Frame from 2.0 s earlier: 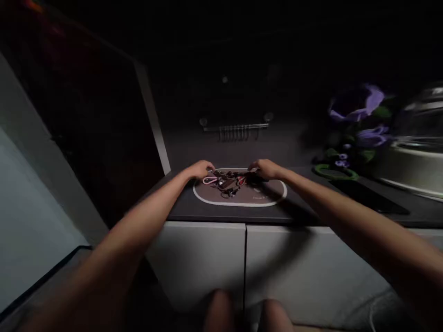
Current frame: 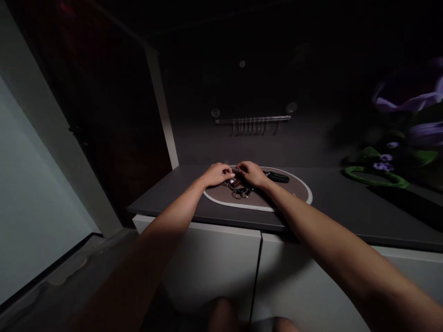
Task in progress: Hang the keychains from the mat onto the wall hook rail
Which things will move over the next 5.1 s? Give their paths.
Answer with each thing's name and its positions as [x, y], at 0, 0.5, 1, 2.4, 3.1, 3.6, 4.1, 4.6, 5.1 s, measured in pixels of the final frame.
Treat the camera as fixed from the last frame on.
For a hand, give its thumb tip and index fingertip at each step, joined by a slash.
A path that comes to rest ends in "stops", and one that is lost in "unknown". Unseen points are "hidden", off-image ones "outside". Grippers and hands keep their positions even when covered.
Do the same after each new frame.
pink loop strap keychain: [230, 181] [232, 179] [233, 168] [232, 149] [227, 142] [230, 145] stops
left hand: [234, 175]/[233, 175] [231, 173]/[233, 174] [231, 163]/[231, 162] [220, 156]/[222, 161] [217, 157]/[220, 161] [217, 158]/[220, 160] [216, 159]/[220, 162] [219, 167]/[222, 168] [218, 174]/[221, 174]
right hand: [240, 170]/[235, 169] [238, 172]/[234, 172] [236, 168]/[233, 167] [240, 136]/[240, 140] [236, 130]/[234, 133] [236, 135]/[234, 137] [234, 145]/[233, 143] [232, 169]/[229, 166] [232, 175]/[229, 175]

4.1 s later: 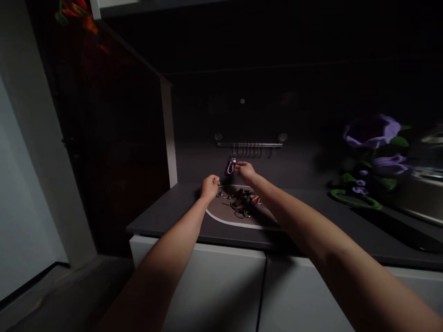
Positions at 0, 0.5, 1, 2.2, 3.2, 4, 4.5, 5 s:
small dark key on ring: hidden hidden [223, 193] [226, 188] [231, 187] [239, 160] stops
left hand: [218, 178]/[220, 181] [219, 187]/[222, 187] [218, 194]/[220, 193] [227, 183]/[226, 183] [228, 182]/[229, 183] [228, 186]/[230, 188] [227, 186]/[229, 188] [224, 185]/[226, 187]
right hand: [234, 167]/[233, 165] [233, 189]/[230, 186] [232, 195]/[229, 194] [229, 187]/[227, 186] [234, 181]/[236, 182] [240, 154]/[241, 156] [239, 154]/[240, 154] [239, 157]/[240, 157]

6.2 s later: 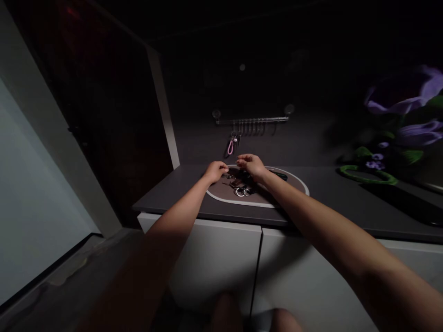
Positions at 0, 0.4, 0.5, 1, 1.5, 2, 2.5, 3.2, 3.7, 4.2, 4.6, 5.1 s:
small silver key bunch: hidden hidden hidden [230, 176] [230, 168] [233, 170] [235, 169] [239, 158] [240, 150] [241, 143] [242, 138] [240, 139]
right hand: [238, 161]/[237, 158] [242, 172]/[238, 170] [242, 172]/[238, 170] [239, 172]/[236, 170] [235, 170]/[234, 169] [235, 167]/[235, 167] [237, 165]/[238, 167] [240, 150]/[243, 153] unknown

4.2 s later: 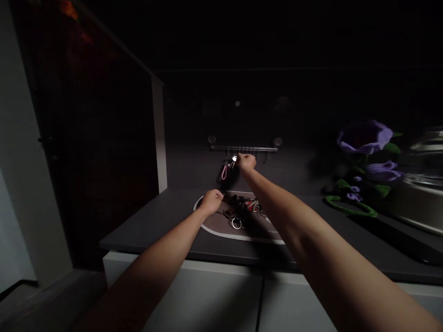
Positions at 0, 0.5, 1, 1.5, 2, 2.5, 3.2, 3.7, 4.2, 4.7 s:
brown strap keychain: hidden hidden hidden hidden [229, 199] [227, 199] [228, 196] [222, 191] [224, 189] [222, 185]
left hand: [221, 197]/[224, 199] [221, 197]/[223, 199] [219, 197]/[221, 199] [221, 199]/[223, 198] [224, 200]/[229, 195] [222, 201]/[227, 196] [223, 195]/[224, 194] [224, 183]/[221, 184] [220, 179]/[218, 180] [216, 177]/[218, 177]

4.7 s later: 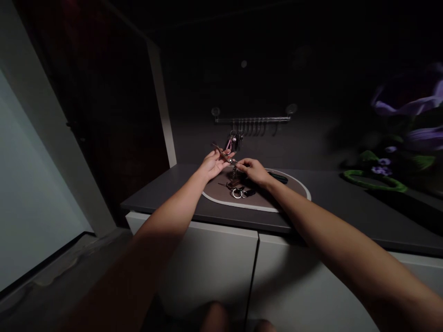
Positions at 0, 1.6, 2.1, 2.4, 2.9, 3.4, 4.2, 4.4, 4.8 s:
brown strap keychain: [226, 158] [236, 163] [239, 155] [240, 150] stops
left hand: [220, 150]/[221, 150] [238, 154]/[236, 155] [234, 157]/[232, 162] [232, 157]/[232, 162] [231, 158]/[232, 162] [230, 159]/[232, 163] [233, 168]/[233, 167] [234, 169]/[232, 167] [239, 170]/[238, 168]
right hand: [235, 165]/[236, 167] [242, 153]/[243, 157] unknown

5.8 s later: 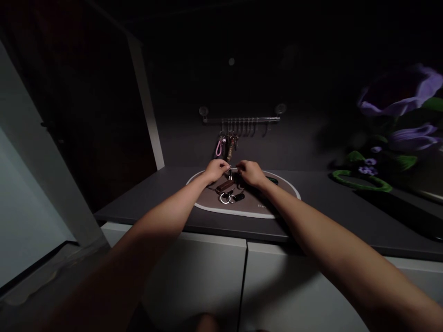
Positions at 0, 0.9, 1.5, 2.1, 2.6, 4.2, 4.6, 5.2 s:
black key on ring: [231, 172] [231, 166] [234, 164] [242, 144] [241, 136] [239, 141] stops
left hand: [230, 167]/[230, 169] [232, 158]/[231, 159] [235, 159]/[234, 159] [231, 166]/[233, 168] [231, 167]/[233, 170] [230, 168]/[232, 171] [232, 174]/[232, 174] [232, 175]/[238, 173]
right hand: [239, 168]/[235, 167] [234, 162]/[233, 163] [237, 159]/[237, 162] [243, 138]/[243, 141] [244, 127]/[243, 131] unknown

